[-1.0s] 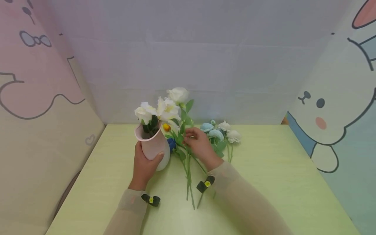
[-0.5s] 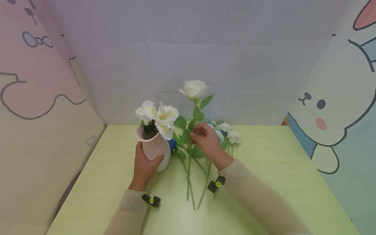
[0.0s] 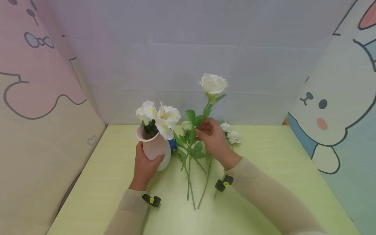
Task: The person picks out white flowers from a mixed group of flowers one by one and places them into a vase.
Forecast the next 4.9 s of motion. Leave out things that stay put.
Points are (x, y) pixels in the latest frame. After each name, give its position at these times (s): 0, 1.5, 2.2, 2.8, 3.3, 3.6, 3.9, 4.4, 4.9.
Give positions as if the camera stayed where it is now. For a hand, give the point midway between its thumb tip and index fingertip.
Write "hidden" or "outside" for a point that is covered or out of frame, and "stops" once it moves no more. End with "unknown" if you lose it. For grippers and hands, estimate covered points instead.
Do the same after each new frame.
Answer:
large white rose with leafy stem: (213, 89) (259, 87) (260, 86) (261, 89) (247, 86) (241, 84) (234, 85) (226, 90) (216, 90)
right hand: (196, 129) (209, 114) (204, 107) (204, 106) (195, 108) (191, 107) (186, 109) (183, 112) (176, 115)

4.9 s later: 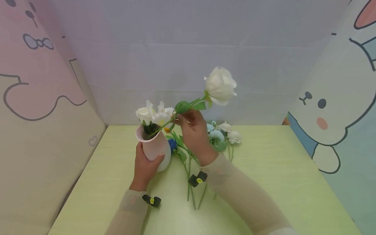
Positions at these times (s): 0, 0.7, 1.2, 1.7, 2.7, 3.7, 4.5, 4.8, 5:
large white rose with leafy stem: (219, 89) (214, 95) (210, 96) (198, 92) (192, 98) (184, 101) (166, 112) (164, 115) (167, 112)
right hand: (177, 114) (173, 118) (171, 119) (167, 118) (174, 111) (173, 107) (162, 120) stops

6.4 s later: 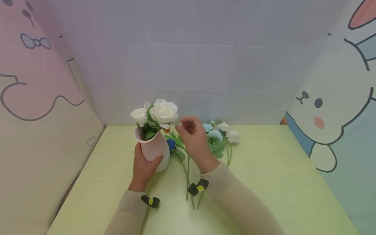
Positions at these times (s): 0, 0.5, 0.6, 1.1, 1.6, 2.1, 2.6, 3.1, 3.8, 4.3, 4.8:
right hand: (177, 124) (191, 135) (195, 137) (216, 144) (220, 147) (229, 147) (228, 153) (228, 159) (233, 163) (230, 161) (224, 161)

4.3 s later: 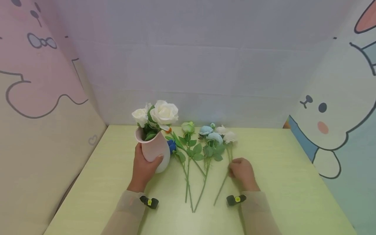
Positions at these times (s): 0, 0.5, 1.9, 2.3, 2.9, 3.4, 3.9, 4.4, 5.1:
white flower sprig with two blooms and a bud: (227, 137) (229, 139) (234, 126) (236, 123) (232, 121) (224, 116) (223, 114) (236, 123) (244, 114)
right hand: (231, 164) (224, 164) (225, 154) (226, 152) (222, 151) (215, 147) (208, 147) (205, 143) (203, 129)

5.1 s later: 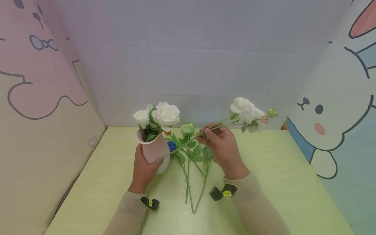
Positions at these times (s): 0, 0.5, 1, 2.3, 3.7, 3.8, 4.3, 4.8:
white flower sprig with two blooms and a bud: (245, 115) (248, 113) (251, 110) (233, 105) (200, 108) (198, 108) (192, 107) (189, 108)
right hand: (204, 130) (205, 120) (206, 114) (181, 117) (158, 127) (157, 127) (157, 128) (160, 127)

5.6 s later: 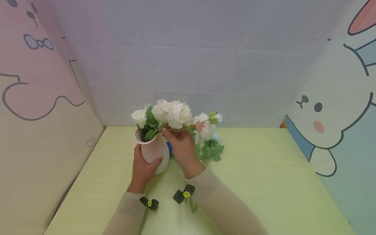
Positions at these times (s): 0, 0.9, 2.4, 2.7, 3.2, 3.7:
white flower sprig with two blooms and a bud: (187, 120) (168, 121) (166, 124) (164, 128) (159, 128) (160, 127)
right hand: (161, 129) (151, 130) (155, 128) (158, 132) (157, 128) (157, 132)

